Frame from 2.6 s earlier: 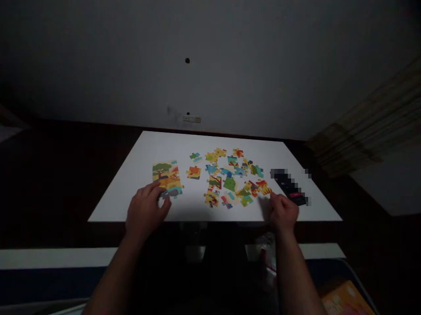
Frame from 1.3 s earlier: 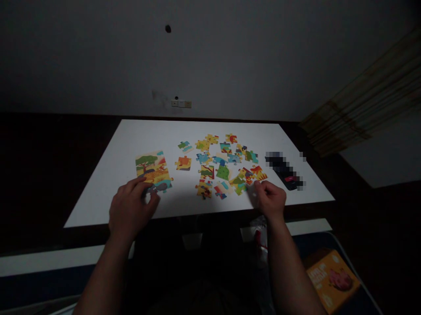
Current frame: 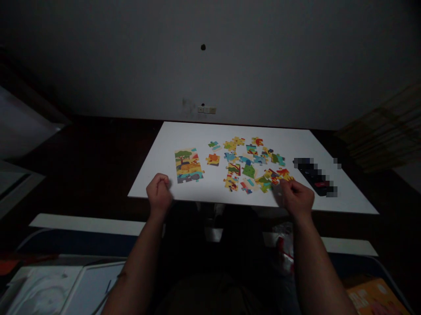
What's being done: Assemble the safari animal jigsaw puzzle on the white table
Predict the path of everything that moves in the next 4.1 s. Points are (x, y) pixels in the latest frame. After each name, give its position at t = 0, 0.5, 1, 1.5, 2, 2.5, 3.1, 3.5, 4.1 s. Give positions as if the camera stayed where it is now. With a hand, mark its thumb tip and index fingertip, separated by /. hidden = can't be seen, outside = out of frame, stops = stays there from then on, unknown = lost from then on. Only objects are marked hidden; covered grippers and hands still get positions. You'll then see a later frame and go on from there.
left hand: (165, 183)/(168, 185) (173, 181)/(177, 182) (191, 178)/(189, 168) stops
right hand: (283, 182)/(288, 195) (286, 180)/(291, 195) (310, 179)/(314, 196) (310, 179)/(314, 196) (307, 179)/(311, 196) (305, 184)/(303, 190) (302, 187)/(302, 188) (301, 187)/(301, 188) (298, 185)/(298, 188)

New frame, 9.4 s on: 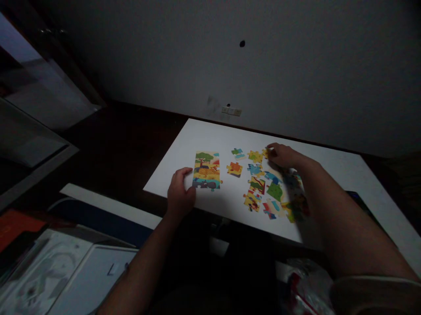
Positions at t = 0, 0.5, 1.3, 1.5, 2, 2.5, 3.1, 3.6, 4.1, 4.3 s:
yellow puzzle piece: (267, 153) (270, 154) (276, 156) stops
left hand: (192, 187)/(192, 170) (196, 186)/(200, 176) (211, 186)/(211, 174) (213, 186)/(212, 174) stops

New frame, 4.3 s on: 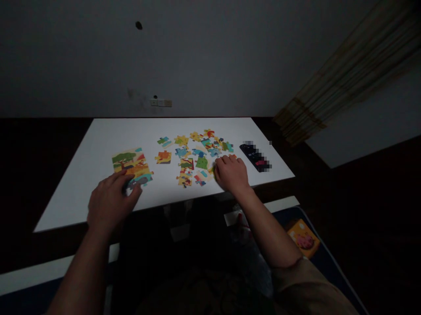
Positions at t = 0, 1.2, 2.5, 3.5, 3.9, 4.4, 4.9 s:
left hand: (138, 185)/(133, 176) (205, 186)/(205, 176) (138, 187)/(137, 176) (135, 187)/(134, 177) (135, 187)/(135, 177) (111, 190)/(118, 180) (105, 198)/(116, 183)
right hand: (219, 167)/(219, 165) (178, 223)/(165, 223) (236, 167)/(231, 166) (234, 168)/(232, 167) (234, 168)/(233, 169) (202, 145)/(210, 143) (198, 141)/(201, 137)

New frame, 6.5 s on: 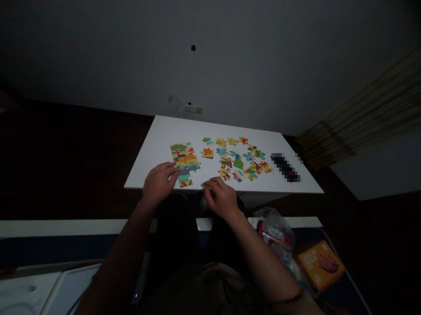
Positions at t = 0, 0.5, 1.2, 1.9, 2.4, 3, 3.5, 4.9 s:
left hand: (177, 173)/(180, 171) (181, 168)/(182, 158) (180, 165)/(180, 160) (181, 165)/(180, 156) (178, 165)/(179, 159) stops
right hand: (207, 190)/(203, 185) (269, 166)/(266, 165) (269, 166)/(267, 164) (270, 166)/(266, 165) (269, 165)/(266, 166) (268, 165)/(265, 165) (269, 165)/(266, 165) (277, 167)/(271, 166)

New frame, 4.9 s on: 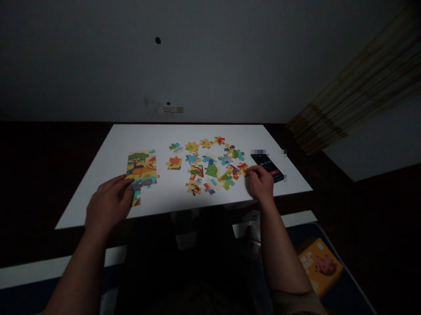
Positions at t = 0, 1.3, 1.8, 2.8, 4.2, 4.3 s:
right hand: (253, 172)/(248, 171) (251, 174)/(247, 172) (252, 174)/(247, 172) (259, 178)/(254, 182) (193, 199)/(191, 185) (192, 200)/(191, 187)

